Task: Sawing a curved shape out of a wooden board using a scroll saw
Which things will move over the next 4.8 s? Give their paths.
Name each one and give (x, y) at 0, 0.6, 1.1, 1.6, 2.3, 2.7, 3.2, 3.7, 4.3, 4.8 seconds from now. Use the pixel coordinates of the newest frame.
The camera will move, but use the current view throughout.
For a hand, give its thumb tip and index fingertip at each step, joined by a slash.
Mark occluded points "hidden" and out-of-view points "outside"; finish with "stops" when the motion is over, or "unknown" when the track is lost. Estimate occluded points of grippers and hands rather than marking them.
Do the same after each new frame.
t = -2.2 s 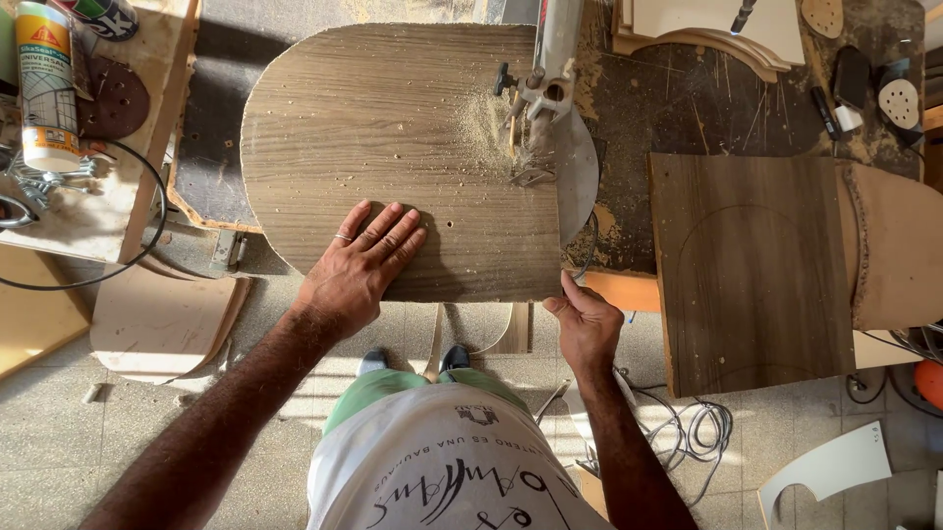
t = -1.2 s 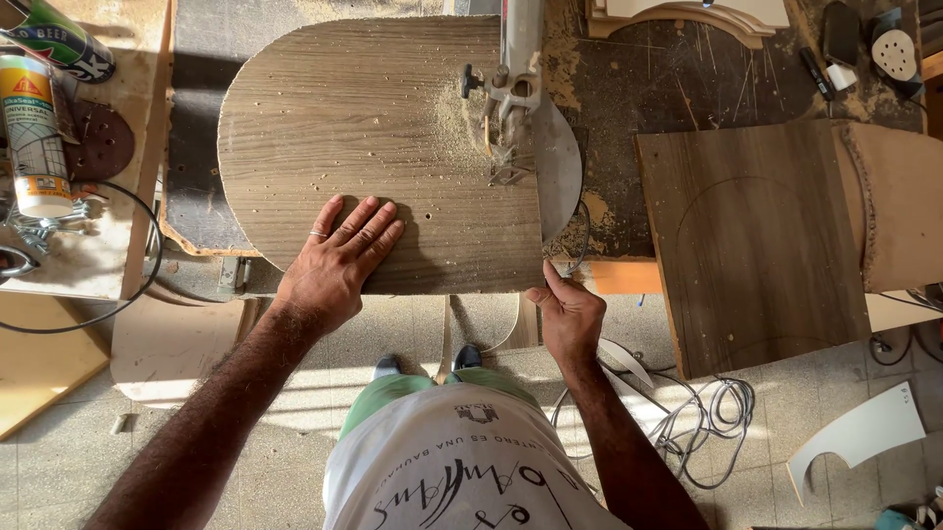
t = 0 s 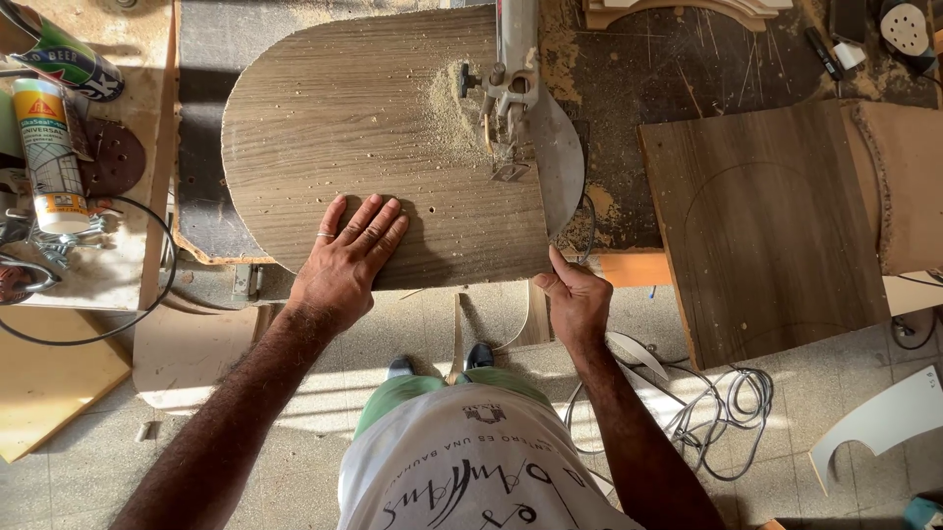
rounded wood-grain board: (383, 150) (383, 145) (383, 141) (380, 139) (377, 135) (376, 132) (375, 131) (377, 129) (382, 115) (376, 108)
left hand: (359, 275)/(406, 216) (359, 274)/(404, 214) (360, 275)/(405, 211) (360, 265)/(404, 205) (351, 257)/(401, 193) (346, 245)/(397, 182) (343, 235)/(395, 174) (341, 231)/(393, 166) (475, 273)/(446, 187) (477, 255)/(450, 173)
right hand: (532, 275)/(546, 250) (534, 269)/(548, 244) (533, 264)/(548, 239) (538, 259)/(551, 234) (528, 258)/(544, 233) (527, 256)/(543, 232) (521, 253)/(539, 228) (520, 248)/(536, 225) (515, 252)/(530, 232) (512, 254)/(530, 231)

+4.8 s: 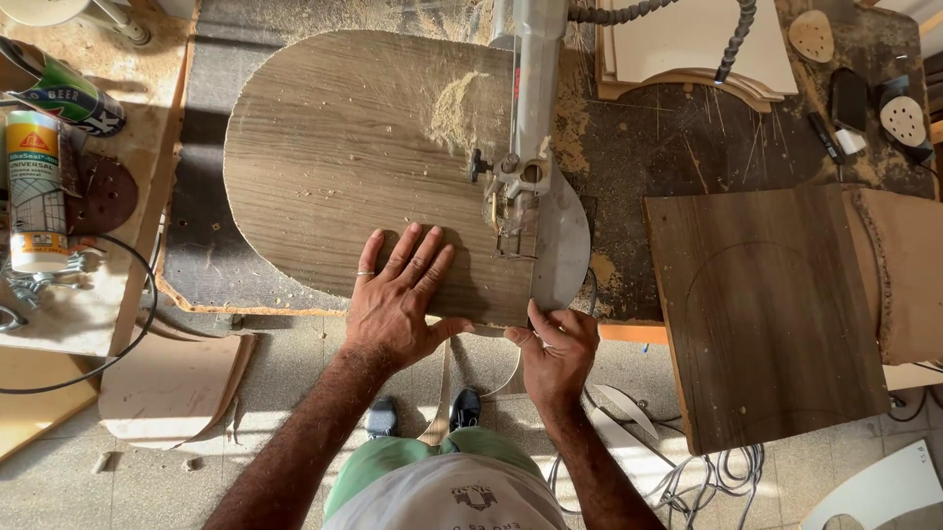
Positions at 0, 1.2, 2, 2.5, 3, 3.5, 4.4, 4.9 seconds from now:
rounded wood-grain board: (380, 174) (388, 203) (404, 216) (405, 217) (399, 210) (396, 167) (390, 166) (389, 176)
left hand: (473, 334)/(452, 247) (472, 324)/(451, 239) (468, 317)/(451, 233) (465, 313)/(452, 229) (469, 312)/(453, 230) (352, 211)/(257, 172) (329, 208)/(293, 211) (327, 218)/(292, 222)
right hand: (510, 328)/(530, 306) (562, 245)/(539, 220) (560, 242)/(540, 216) (559, 240)/(540, 215) (558, 242)/(538, 213) (558, 244)/(536, 209) (501, 328)/(526, 286) (504, 330)/(526, 290)

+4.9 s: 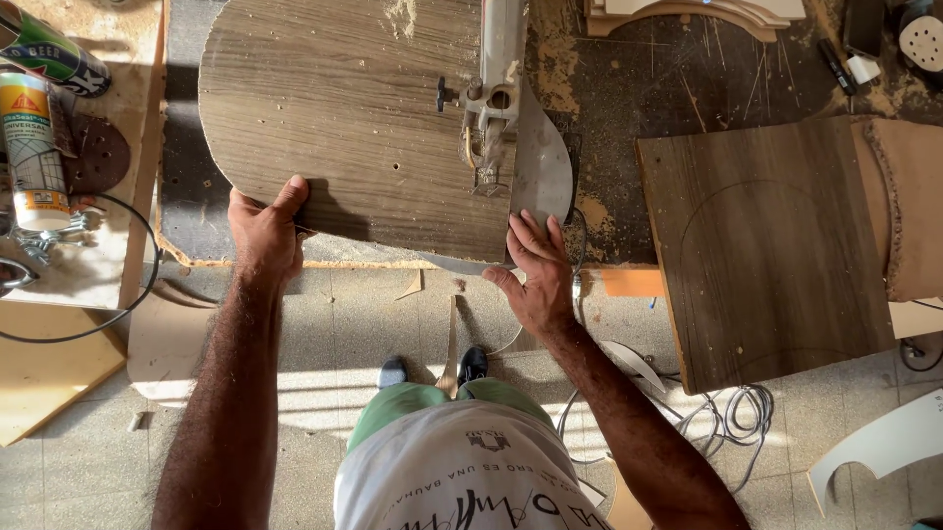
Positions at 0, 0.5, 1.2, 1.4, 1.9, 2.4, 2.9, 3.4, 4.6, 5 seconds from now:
rounded wood-grain board: (358, 118) (355, 125) (356, 131) (356, 139) (358, 145) (361, 146) (365, 143) (366, 140) stops
left hand: (302, 165)/(269, 171) (308, 175)/(274, 182) (307, 184)/(277, 191) (306, 184)/(278, 193) (306, 179)/(275, 187) (344, 170)/(291, 209) (319, 167)/(290, 210) (317, 168)/(292, 206) (314, 146)/(309, 165) (314, 145)/(314, 166)
right hand: (481, 269)/(503, 231) (486, 273)/(505, 236) (481, 275)/(508, 240) (484, 273)/(507, 240) (493, 270)/(506, 243) (505, 268)/(504, 245) (540, 183)/(519, 147) (540, 179)/(521, 142) (541, 176)/(524, 133) (541, 175)/(522, 132)

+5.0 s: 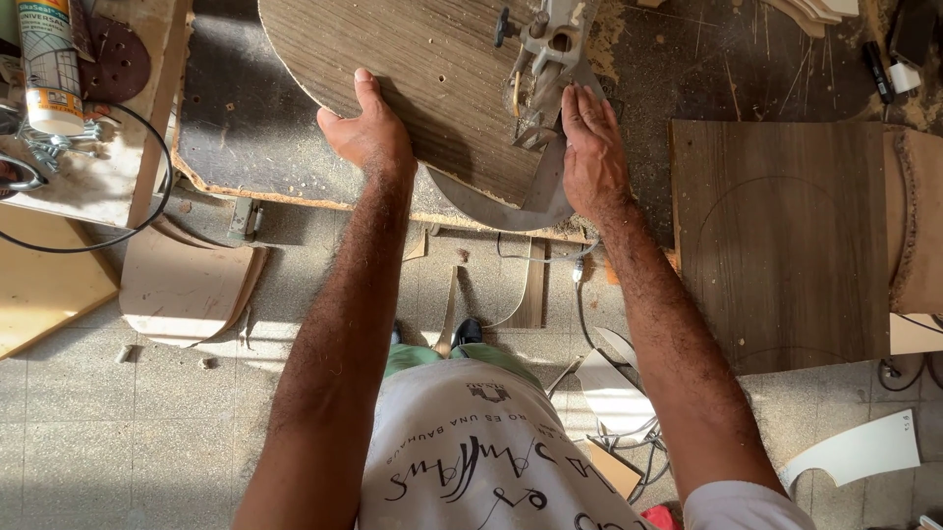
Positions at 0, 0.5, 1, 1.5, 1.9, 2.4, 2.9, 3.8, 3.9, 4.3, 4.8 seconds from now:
rounded wood-grain board: (413, 71) (412, 68) (412, 62) (415, 58) (416, 56) (417, 48) (419, 44) (421, 40) stops
left hand: (355, 72)/(349, 98) (355, 68)/(346, 92) (355, 64)/(322, 104) (356, 61)/(345, 85) (355, 58)/(342, 81) (356, 56)/(338, 81) (358, 51)/(323, 88) (357, 44)/(351, 69) stops

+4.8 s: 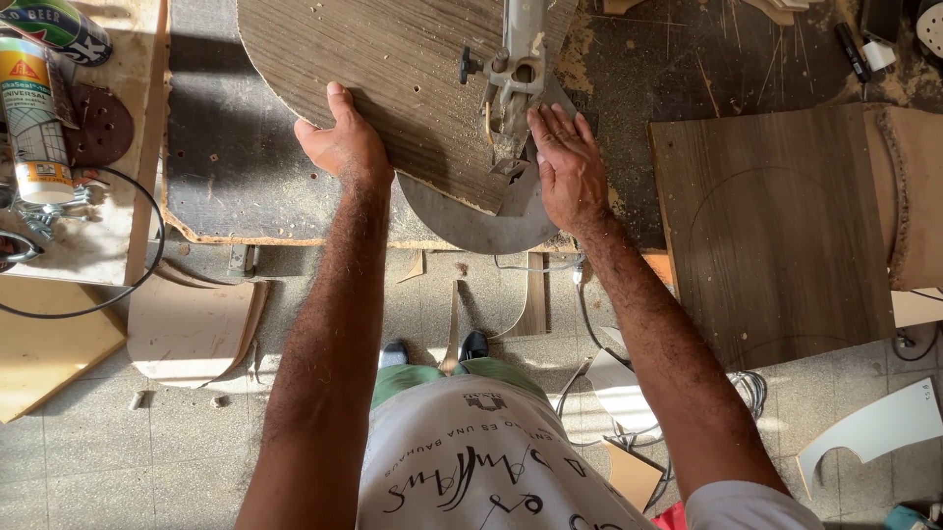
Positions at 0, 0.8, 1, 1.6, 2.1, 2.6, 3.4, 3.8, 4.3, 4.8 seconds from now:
rounded wood-grain board: (390, 72) (390, 67) (391, 65) (392, 62) (395, 59) (396, 55) (396, 48) (399, 45) (400, 43) (403, 38)
left hand: (327, 85)/(322, 108) (327, 80)/(327, 106) (327, 78)/(326, 102) (330, 74)/(303, 106) (332, 69)/(299, 106) (332, 66)/(302, 99) (331, 55)/(326, 82) (333, 53)/(331, 75) (334, 48)/(328, 67) (336, 44)/(328, 67)

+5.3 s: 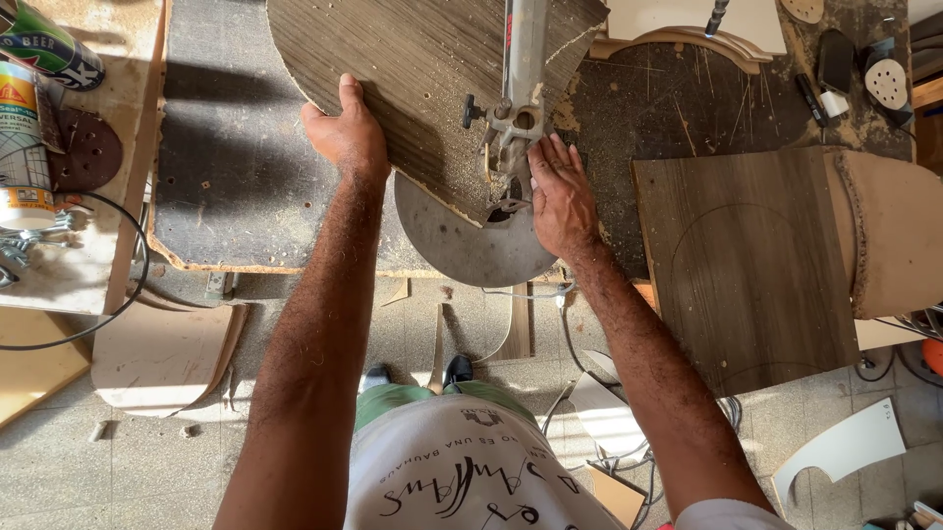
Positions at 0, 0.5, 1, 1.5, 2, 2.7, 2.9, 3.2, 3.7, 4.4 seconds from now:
rounded wood-grain board: (405, 74) (405, 72) (406, 71) (405, 71) (407, 71) (406, 70) (406, 70) (406, 70) (401, 41) (339, 49)
curved wood offcut: hidden hidden hidden hidden hidden (562, 70) (562, 68) (561, 68) (561, 67) (622, 373)
left hand: (341, 77)/(334, 98) (341, 73)/(326, 96) (342, 70)/(330, 94) (343, 67)/(312, 94) (342, 67)/(327, 86) (342, 62)/(304, 93) (342, 61)/(309, 88) (342, 59)/(314, 84) (345, 60)/(333, 81) (299, 115)/(288, 127)
right hand: (539, 180)/(534, 142) (539, 180)/(536, 139) (539, 178)/(535, 137) (540, 177)/(534, 135) (539, 177)/(534, 135) (539, 178)/(533, 132) (539, 176)/(534, 132) (539, 175)/(534, 131) (563, 79)/(567, 89) (630, 354)/(629, 361)

